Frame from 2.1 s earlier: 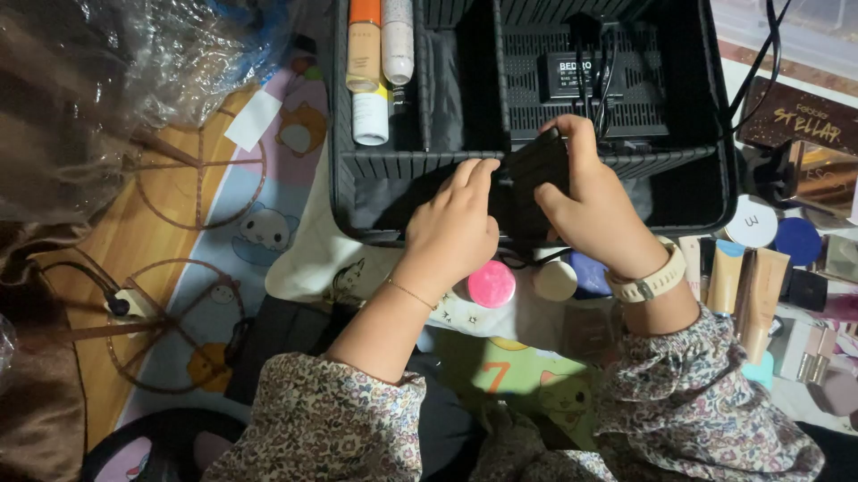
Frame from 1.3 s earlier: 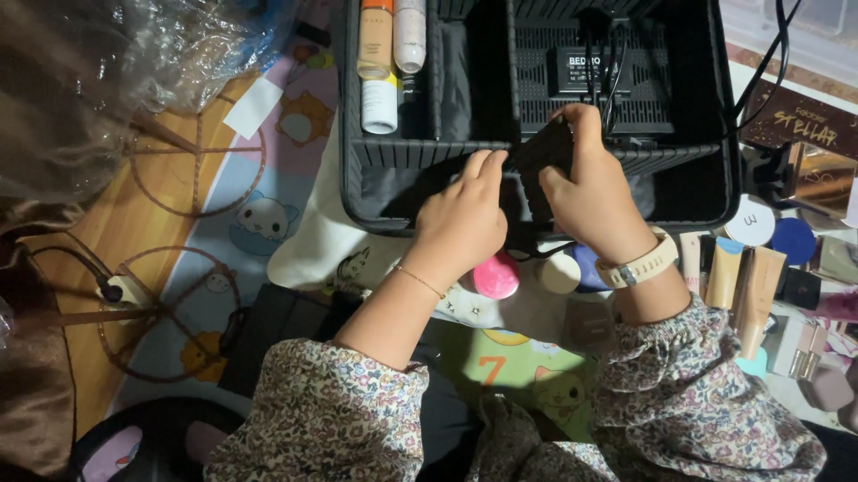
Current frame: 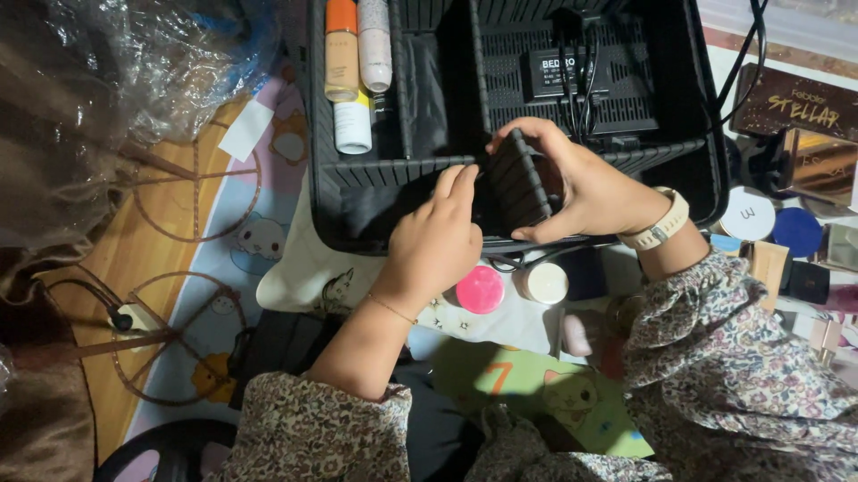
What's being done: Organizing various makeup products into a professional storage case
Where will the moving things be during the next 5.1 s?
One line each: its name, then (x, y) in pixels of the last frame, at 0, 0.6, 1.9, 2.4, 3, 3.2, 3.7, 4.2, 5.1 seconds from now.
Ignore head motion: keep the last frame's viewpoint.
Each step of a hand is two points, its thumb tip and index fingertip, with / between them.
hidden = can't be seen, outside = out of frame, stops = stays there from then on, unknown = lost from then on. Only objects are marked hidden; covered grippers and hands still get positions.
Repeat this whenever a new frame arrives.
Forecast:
short black padded divider: (517, 181) (518, 171) (496, 183) (488, 169) (477, 188) (474, 190) (479, 196) stops
left hand: (465, 225)/(469, 167) (466, 224)/(466, 167) (463, 228)/(465, 176) (458, 234)/(464, 173) (451, 232)/(458, 173) (452, 228)/(459, 169) (450, 221)/(461, 178) (463, 220)/(465, 197) (447, 223)/(455, 201)
right hand: (528, 237)/(502, 135) (519, 231)/(500, 120) (490, 237)/(490, 128) (485, 189)/(509, 182) (479, 195)/(497, 192) (482, 192)/(502, 188) (460, 205)/(500, 182) (537, 179)/(530, 181) (542, 179)/(545, 186)

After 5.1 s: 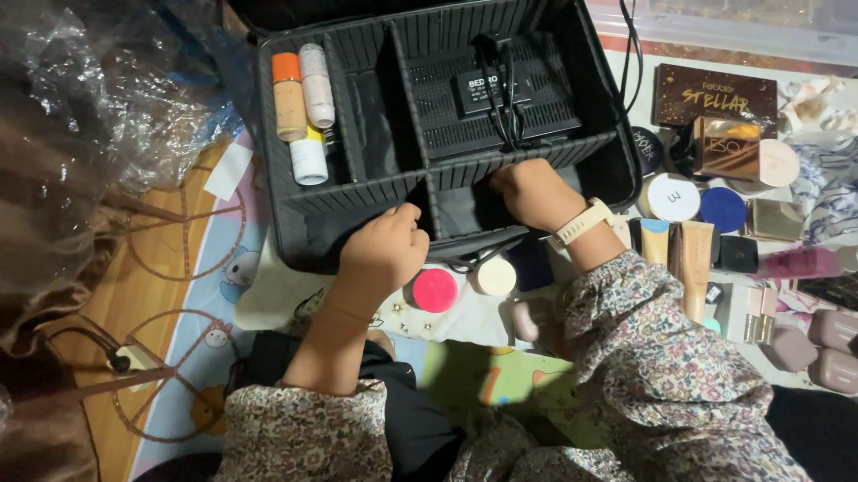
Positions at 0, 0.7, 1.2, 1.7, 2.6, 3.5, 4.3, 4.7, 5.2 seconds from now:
left hand: (407, 234)/(413, 214) (334, 204)/(325, 193) (373, 201)/(382, 202) (435, 268)/(419, 253) (485, 197)/(474, 188) (505, 212)/(518, 165) (508, 156)/(513, 150) (498, 163)/(496, 162) (499, 161)/(497, 161)
right hand: (494, 183)/(499, 189) (496, 180)/(501, 191) (499, 183)/(506, 194) (495, 184)/(505, 198) (561, 196)/(552, 183) (555, 201)/(546, 169) (547, 201)/(550, 184) (552, 198)/(550, 180) (559, 172)/(579, 144)

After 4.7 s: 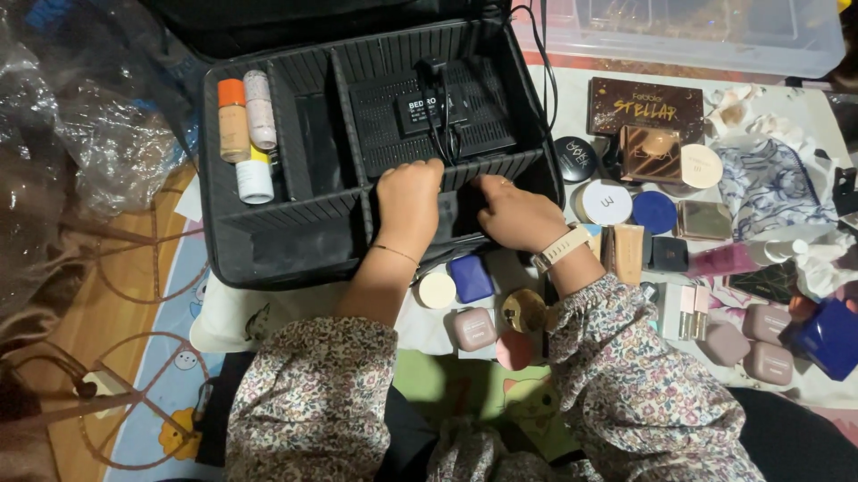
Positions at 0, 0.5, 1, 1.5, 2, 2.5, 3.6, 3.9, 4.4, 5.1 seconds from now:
left hand: (436, 181)/(433, 180) (436, 178)/(433, 179) (428, 171)/(433, 176) (425, 204)/(426, 190) (418, 218)/(430, 195) (290, 183)/(282, 182) (283, 180)/(295, 203) (310, 209)/(305, 201) (380, 272)/(360, 265) (385, 281)/(363, 257)
right hand: (484, 213)/(485, 195) (488, 188)/(502, 160) (471, 177)/(469, 163) (475, 182)/(471, 166) (466, 193)/(465, 163) (357, 168)/(373, 167) (358, 170)/(374, 174) (370, 167)/(376, 166) (383, 272)/(397, 256) (395, 235)/(402, 242)

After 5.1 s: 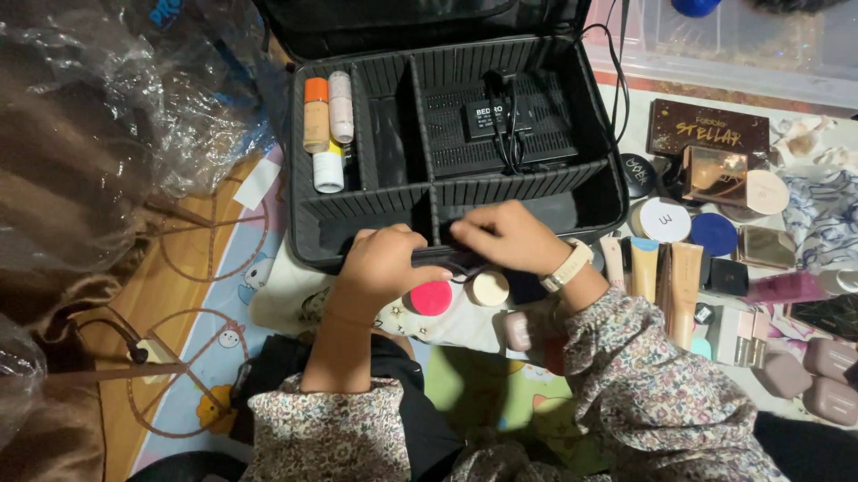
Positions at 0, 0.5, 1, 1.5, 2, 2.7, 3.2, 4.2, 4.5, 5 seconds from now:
shiny copper square compact: (716, 175) (716, 175) (716, 175) (716, 175) (716, 175) (740, 185) (691, 168) (653, 166) hidden hidden
black square compact with white lettering: hidden hidden hidden hidden hidden hidden (727, 184) (744, 192) (734, 184) (669, 182)
left hand: (445, 278)/(423, 254) (506, 269)/(497, 244) (510, 263)/(506, 234) (575, 280)/(603, 262) (610, 309)/(636, 300) (734, 245)/(763, 180) (671, 199)/(691, 142) (718, 222)/(751, 151) (709, 208)/(727, 153) (633, 206)/(650, 153)
right hand: (463, 234)/(466, 242) (524, 227)/(529, 205) (531, 222)/(529, 209) (661, 301)/(639, 275) (731, 329)/(722, 305) (734, 320)/(727, 305) (746, 314)/(739, 305) (733, 306)/(724, 294) (729, 307)/(718, 294) (723, 308)/(712, 293)

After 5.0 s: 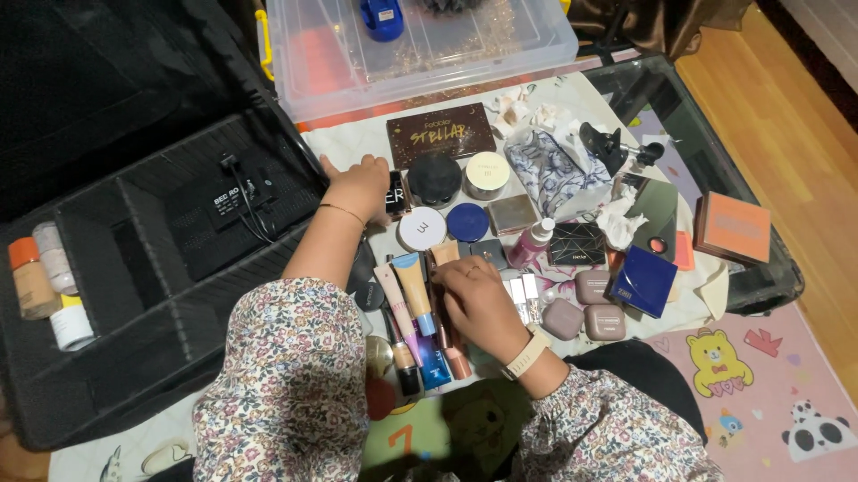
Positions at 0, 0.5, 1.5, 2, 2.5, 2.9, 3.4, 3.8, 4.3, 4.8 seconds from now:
black square compact with white lettering: (391, 195) (370, 192) stops
round powder jar with black lid: (434, 178) (449, 180) (263, 304) (125, 248) (69, 214) (45, 212) (47, 215) (46, 217) (42, 213) (19, 218)
left hand: (381, 225)/(375, 175) (449, 203)/(431, 151) (268, 350)/(228, 260) (102, 322)/(84, 296) (122, 330)/(135, 302) (130, 323)/(139, 318) stops
right hand: (448, 291)/(434, 283) (448, 290)/(438, 285) (270, 299)/(287, 293) (115, 255)/(131, 216) (92, 227)/(46, 191) (84, 216)/(18, 189) (86, 221)/(27, 191) (83, 223)/(20, 193) (78, 223)/(16, 195) (67, 229)/outside

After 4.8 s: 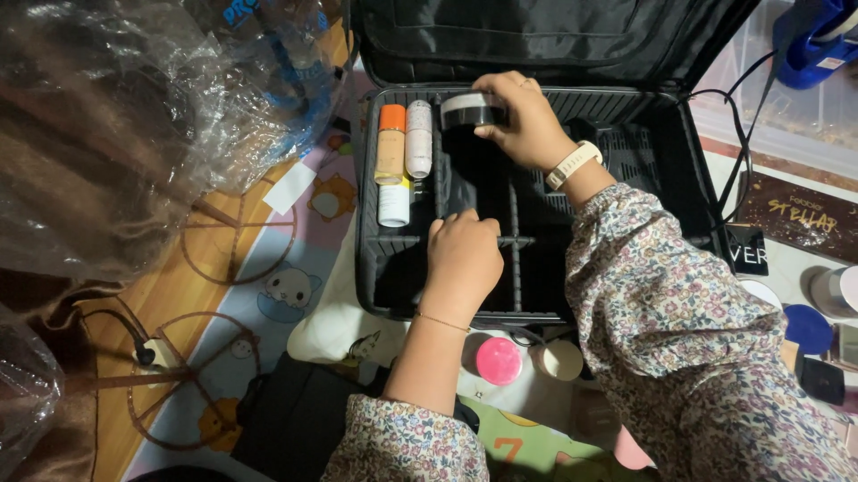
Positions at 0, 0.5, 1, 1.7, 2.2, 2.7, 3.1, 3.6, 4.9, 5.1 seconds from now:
round powder jar with black lid: (472, 111) (469, 167) (407, 252) (560, 257) (561, 259) (552, 258) (546, 255) (541, 255) (553, 270) (558, 270)
left hand: (485, 243)/(488, 244) (389, 195)/(414, 187) (368, 232)/(364, 226) (485, 258)/(497, 246) (520, 286)/(514, 271) (517, 286)/(511, 276) (514, 285)/(508, 270) (513, 284)/(508, 273) (521, 293)/(507, 280) (522, 291)/(507, 279)
right hand: (488, 137)/(476, 89) (474, 176)/(476, 124) (404, 260)/(424, 229) (544, 263)/(578, 232) (549, 267)/(579, 241) (540, 266)/(569, 246) (534, 268)/(559, 249) (531, 269)/(554, 251) (539, 282)/(575, 251) (546, 281)/(582, 250)

